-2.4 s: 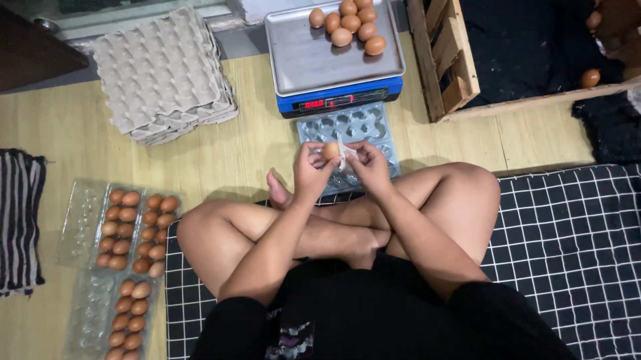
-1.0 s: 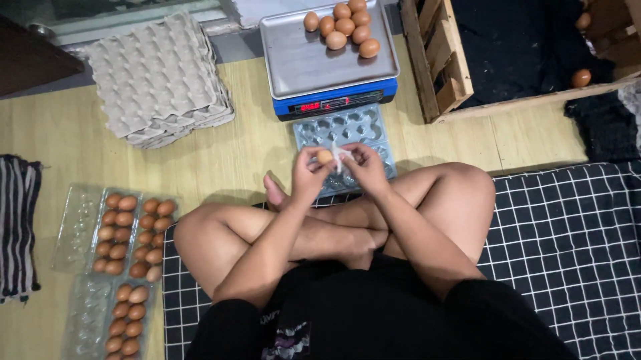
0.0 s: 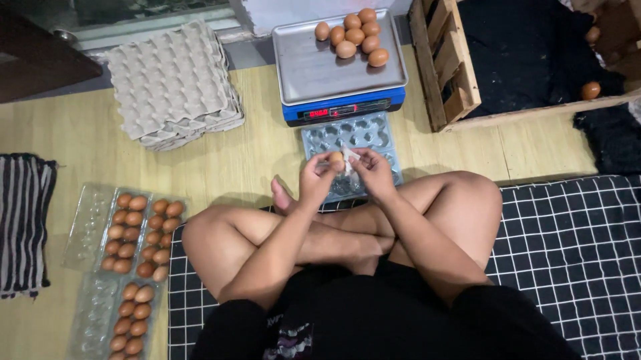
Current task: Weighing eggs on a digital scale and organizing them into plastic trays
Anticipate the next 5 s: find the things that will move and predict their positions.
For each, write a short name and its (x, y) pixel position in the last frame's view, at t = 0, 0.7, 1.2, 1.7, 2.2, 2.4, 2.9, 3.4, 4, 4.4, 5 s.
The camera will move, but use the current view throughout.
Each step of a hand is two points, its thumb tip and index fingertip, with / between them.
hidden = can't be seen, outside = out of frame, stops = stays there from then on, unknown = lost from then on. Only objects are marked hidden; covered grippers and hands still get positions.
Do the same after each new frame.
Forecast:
left hand: (338, 162)/(329, 150) (338, 161)/(326, 150) (346, 168)/(332, 155) (344, 164)/(333, 151) (345, 167)/(335, 150) (340, 163)/(330, 146) (348, 170)/(335, 156) (344, 166)/(332, 153) (344, 167)/(331, 155) (346, 170)/(333, 156) (343, 164)/(333, 149)

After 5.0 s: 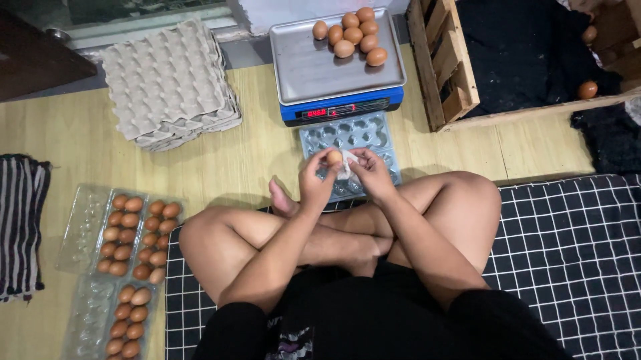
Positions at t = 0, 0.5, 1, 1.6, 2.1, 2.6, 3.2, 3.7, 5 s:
left hand: (342, 163)/(332, 148) (341, 167)/(332, 151) (347, 171)/(335, 151) (346, 173)/(338, 150) (345, 169)/(333, 148) (350, 174)/(333, 156) (345, 168)/(335, 156) (335, 158)/(333, 151) (345, 168)/(334, 151)

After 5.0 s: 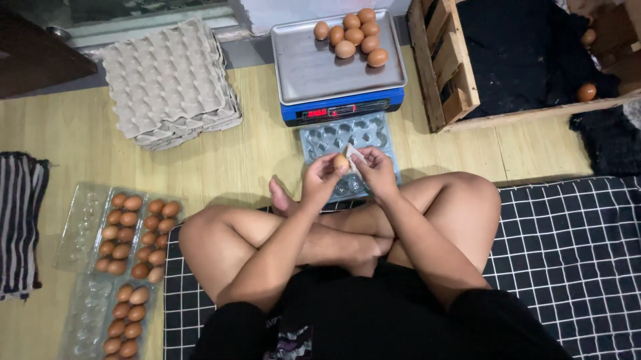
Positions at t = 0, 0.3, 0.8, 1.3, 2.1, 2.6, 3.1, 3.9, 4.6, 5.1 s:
brown egg: (342, 162) (340, 161) (333, 157) (336, 160) (339, 158) (336, 164) (333, 151) (329, 158) (331, 156) (338, 164)
white wiping tissue: (354, 156) (353, 159) (347, 165) (349, 163) (354, 163) (352, 161) (345, 169) (343, 169) (344, 165) (353, 156)
left hand: (346, 168)/(334, 152) (344, 164)/(335, 148) (343, 164)/(330, 150) (340, 162)/(332, 148) (337, 162)/(331, 146) (347, 168)/(335, 150) (337, 161)/(328, 141) (341, 163)/(322, 153) (335, 161)/(330, 146) (345, 170)/(333, 152)

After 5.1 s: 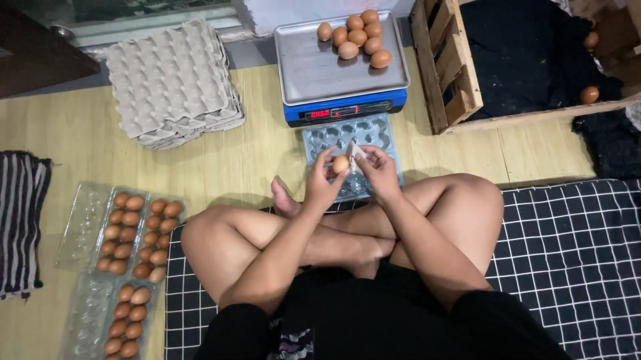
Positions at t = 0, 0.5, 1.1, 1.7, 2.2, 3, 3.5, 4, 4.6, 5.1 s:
white wiping tissue: (356, 156) (349, 163) (354, 155) (353, 161) (351, 162) (352, 160) (357, 159) (348, 164) (346, 165) (355, 160)

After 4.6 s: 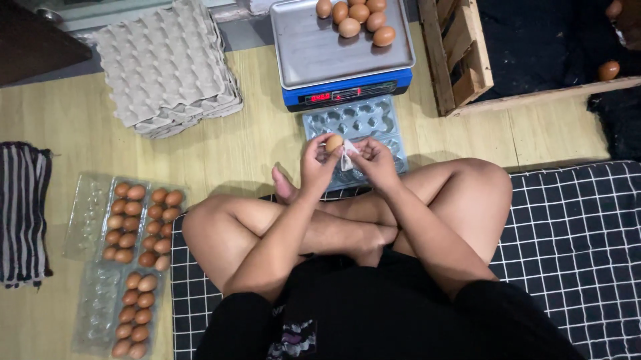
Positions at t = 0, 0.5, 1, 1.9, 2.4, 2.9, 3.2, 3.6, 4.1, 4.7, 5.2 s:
brown egg: (335, 144) (341, 151) (335, 146) (336, 144) (342, 150) (335, 142) (335, 145) (339, 145) (339, 144) (337, 146) (305, 138)
white wiping tissue: (348, 152) (356, 146) (349, 150) (349, 151) (357, 145) (349, 153) (351, 151) (354, 148) (355, 146) (352, 147) (385, 118)
left hand: (345, 150)/(334, 134) (350, 155)/(336, 140) (344, 150)/(334, 136) (347, 153)/(332, 136) (349, 155)/(337, 134) (344, 149)/(331, 131) (346, 151)/(331, 137) (348, 152)/(335, 136) (350, 153)/(337, 132) (343, 150)/(332, 130) (312, 140)/(301, 127)
right hand: (350, 151)/(353, 143) (353, 143)/(356, 137) (349, 148)/(352, 142) (350, 148)/(354, 142) (353, 142)/(357, 137) (348, 149)/(352, 142) (351, 146)/(355, 140) (353, 146)/(357, 139) (353, 145)/(356, 136) (351, 146)/(354, 139) (390, 115)/(394, 116)

